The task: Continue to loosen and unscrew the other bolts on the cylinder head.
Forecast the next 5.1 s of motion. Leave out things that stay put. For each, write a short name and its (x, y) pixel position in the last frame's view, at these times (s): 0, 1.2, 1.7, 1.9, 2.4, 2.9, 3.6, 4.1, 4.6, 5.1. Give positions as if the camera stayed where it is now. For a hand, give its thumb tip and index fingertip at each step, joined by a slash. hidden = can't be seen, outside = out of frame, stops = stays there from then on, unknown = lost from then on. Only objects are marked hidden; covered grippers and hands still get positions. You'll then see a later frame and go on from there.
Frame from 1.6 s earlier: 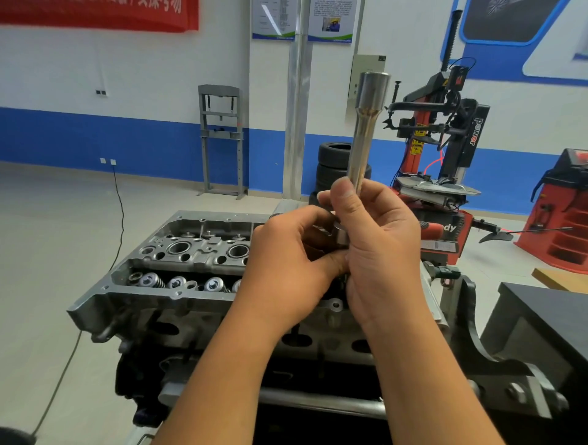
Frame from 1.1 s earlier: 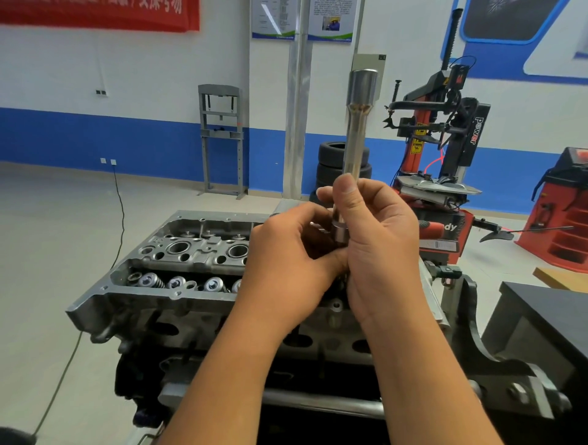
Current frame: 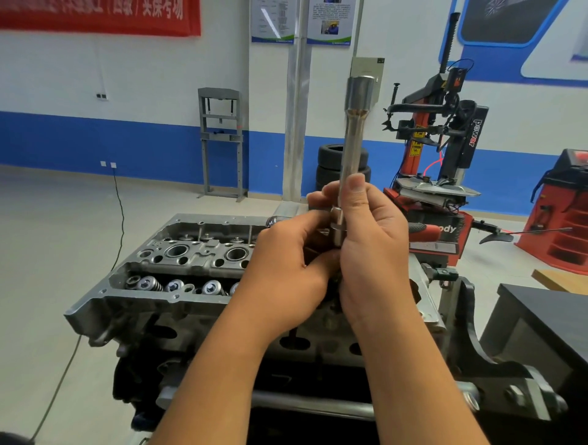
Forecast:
left hand: (338, 251)/(357, 220) (344, 251)/(352, 223) (340, 250)/(353, 220) (338, 253)/(349, 225) (339, 249)/(347, 223) (349, 250)/(347, 223) (357, 252)/(360, 235) (350, 259)/(356, 244) (349, 258)/(356, 246) (353, 256)/(355, 248)
right hand: (352, 176)/(322, 195) (352, 174)/(332, 194) (336, 178)/(332, 193) (352, 176)/(319, 195) (338, 176)/(323, 193) (351, 169)/(342, 188) (330, 180)/(342, 190) (341, 176)/(336, 185) (355, 173)/(329, 190) (352, 168)/(325, 191)

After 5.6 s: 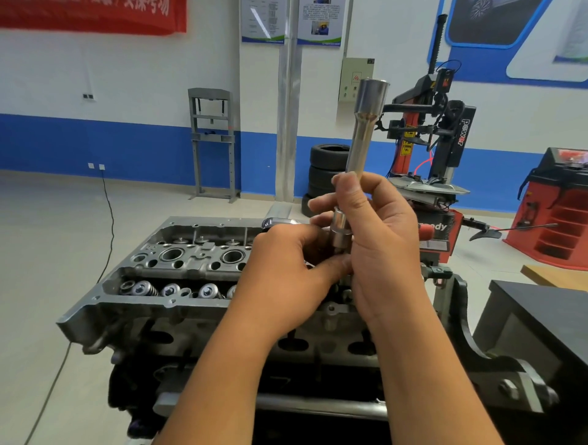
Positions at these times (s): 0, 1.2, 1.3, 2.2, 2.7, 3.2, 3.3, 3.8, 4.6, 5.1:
left hand: (353, 258)/(350, 256) (346, 259)/(351, 252) (350, 260)/(349, 252) (352, 258)/(346, 249) (348, 258)/(356, 252) (341, 253)/(351, 251) (346, 256)/(350, 253) (343, 262)/(353, 253) (354, 258)/(348, 249) (348, 256)/(357, 252)
right hand: (342, 173)/(332, 187) (351, 172)/(328, 190) (350, 170)/(327, 187) (351, 172)/(339, 186) (348, 173)/(338, 190) (355, 171)/(330, 190) (348, 172)/(330, 186) (344, 178)/(330, 196) (351, 175)/(345, 186) (344, 178)/(339, 191)

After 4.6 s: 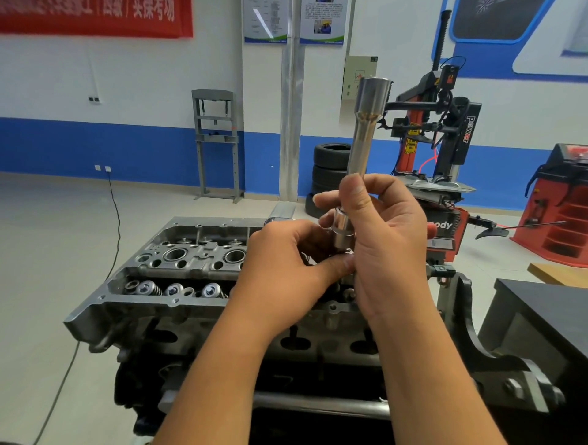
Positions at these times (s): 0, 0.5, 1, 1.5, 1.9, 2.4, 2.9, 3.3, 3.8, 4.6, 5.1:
steel socket extension with bit: (356, 172) (356, 174) (354, 173) (345, 177) (353, 175) (341, 172) (354, 176) (349, 176) (346, 176) (342, 176) (332, 178)
left hand: (355, 257)/(349, 248) (350, 254)/(358, 251) (345, 256)/(358, 256) (345, 258)/(352, 256) (342, 254)/(354, 252) (346, 256)/(341, 246) (352, 257)/(356, 253) (345, 257)/(353, 243) (348, 257)/(346, 241) stops
right hand: (350, 174)/(345, 185) (344, 177)/(339, 190) (359, 168)/(333, 190) (361, 169)/(326, 191) (359, 169)/(324, 193) (346, 172)/(327, 189) (346, 179)/(330, 193) (333, 195)/(347, 197) (330, 196)/(337, 198) (338, 188)/(327, 193) (325, 193)/(328, 197)

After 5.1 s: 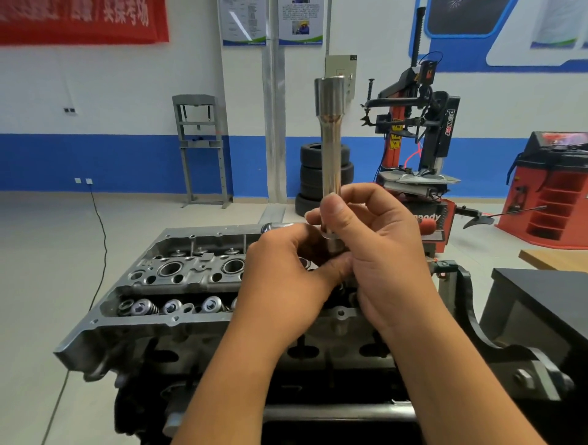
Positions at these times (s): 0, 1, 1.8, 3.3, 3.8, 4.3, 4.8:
steel socket extension with bit: (332, 180) (347, 178) (354, 178) (350, 179) (352, 179) (348, 179) (338, 183)
left hand: (352, 255)/(345, 245) (348, 255)/(356, 248) (349, 255)/(363, 248) (352, 257)/(364, 256) (342, 257)/(358, 246) (349, 272)/(361, 259) (334, 245)/(344, 247)
right hand: (328, 197)/(331, 200) (340, 188)/(332, 194) (341, 197)/(340, 191) (346, 190)/(339, 198) (355, 178)/(327, 196) (355, 170)/(325, 200) (357, 140)/(320, 204)

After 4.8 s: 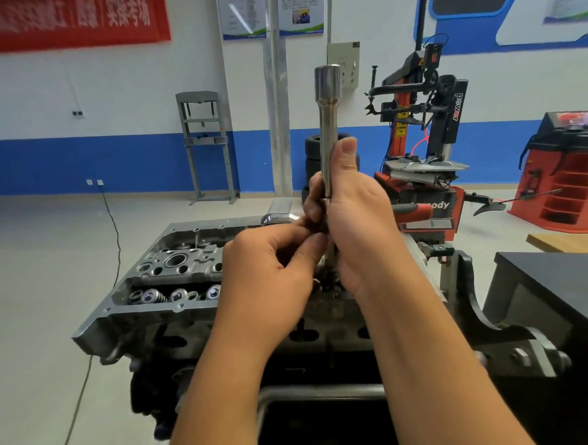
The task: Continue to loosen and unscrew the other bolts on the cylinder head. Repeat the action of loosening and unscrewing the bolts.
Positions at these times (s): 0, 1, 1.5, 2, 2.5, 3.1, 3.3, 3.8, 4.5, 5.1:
steel socket extension with bit: (328, 172) (385, 170) (303, 175) (320, 177) (349, 174) (356, 132) (363, 79) hidden hidden hidden
long dark cylinder head bolts: hidden hidden hidden hidden hidden (317, 256) (315, 227) outside hidden hidden
left hand: (327, 232)/(336, 234) (324, 267)/(340, 248) (314, 261)/(307, 260) (311, 264)/(307, 231) (333, 276)/(334, 243) (342, 257)/(334, 270) (344, 231)/(340, 239) (558, 194)/(557, 197) unknown
right hand: (344, 128)/(311, 192) (352, 136)/(357, 193) (272, 157)/(299, 199) (288, 155)/(309, 197) (316, 143)/(335, 192) (319, 102)/(339, 151) (316, 42)/(343, 103) outside unknown

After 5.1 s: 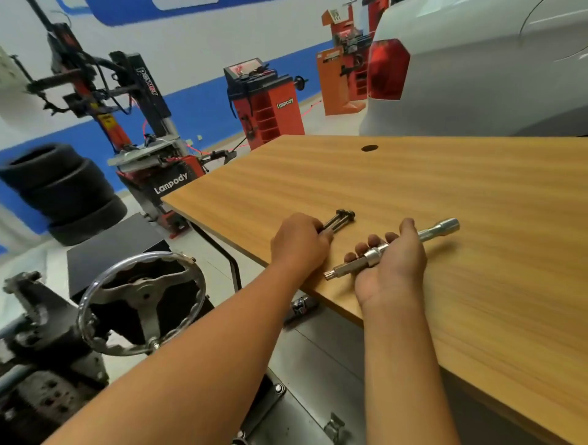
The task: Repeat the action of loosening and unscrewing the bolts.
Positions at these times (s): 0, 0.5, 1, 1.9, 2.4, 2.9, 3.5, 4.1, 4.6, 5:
steel socket extension with bit: (392, 249) (358, 258) outside outside outside outside outside outside outside outside
long dark cylinder head bolts: (336, 223) (322, 236) hidden hidden hidden hidden hidden hidden hidden hidden
left hand: (331, 228)/(322, 228) (300, 261)/(285, 226) outside outside outside outside outside outside outside outside
right hand: (402, 217)/(382, 230) (372, 242)/(344, 245) outside outside unknown

